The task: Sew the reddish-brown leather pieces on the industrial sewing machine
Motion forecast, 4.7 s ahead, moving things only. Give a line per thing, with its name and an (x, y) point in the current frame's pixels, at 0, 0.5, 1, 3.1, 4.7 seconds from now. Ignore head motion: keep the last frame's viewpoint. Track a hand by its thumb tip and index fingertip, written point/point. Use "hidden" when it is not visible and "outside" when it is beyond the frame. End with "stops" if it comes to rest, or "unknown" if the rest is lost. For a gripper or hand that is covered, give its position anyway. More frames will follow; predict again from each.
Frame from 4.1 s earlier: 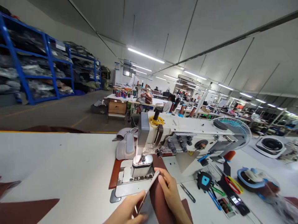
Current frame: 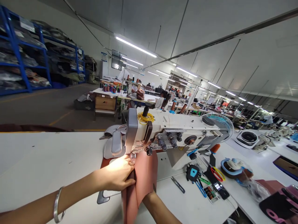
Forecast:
reddish-brown and grey leather piece: hidden hidden (143, 164) (143, 157) hidden
reddish-brown and grey leather piece: hidden (8, 220) (8, 220) outside (148, 188)

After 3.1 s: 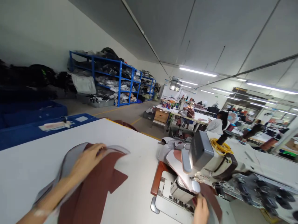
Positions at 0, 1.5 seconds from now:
reddish-brown and grey leather piece: (88, 184) outside
left hand: (105, 149)/(106, 149) (187, 196)/(193, 202)
right hand: (192, 193)/(190, 193) (195, 188)/(198, 187)

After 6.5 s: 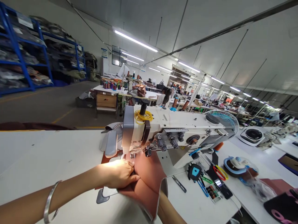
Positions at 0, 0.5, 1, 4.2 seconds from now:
reddish-brown and grey leather piece: hidden hidden (3, 221) (153, 205)

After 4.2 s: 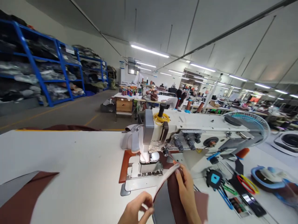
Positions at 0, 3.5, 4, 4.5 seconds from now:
reddish-brown and grey leather piece: (173, 199) hidden hidden (159, 170)

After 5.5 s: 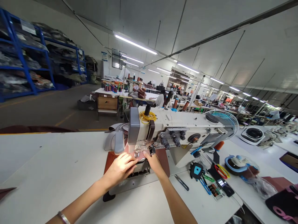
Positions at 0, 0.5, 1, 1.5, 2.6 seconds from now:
reddish-brown and grey leather piece: (142, 156) (139, 153) (137, 153) (136, 153) hidden
reddish-brown and grey leather piece: (5, 194) (5, 194) (5, 194) outside (158, 190)
left hand: (134, 164)/(139, 162) (134, 160)/(135, 161) (87, 161)/(94, 158) (3, 207)/(4, 207) (143, 171)/(145, 170)

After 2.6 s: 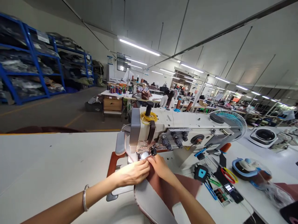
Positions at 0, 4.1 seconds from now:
reddish-brown and grey leather piece: (159, 193) (147, 172)
left hand: (145, 172)/(147, 172) (140, 182)/(142, 171)
right hand: (150, 159)/(150, 159) (144, 164)/(141, 162)

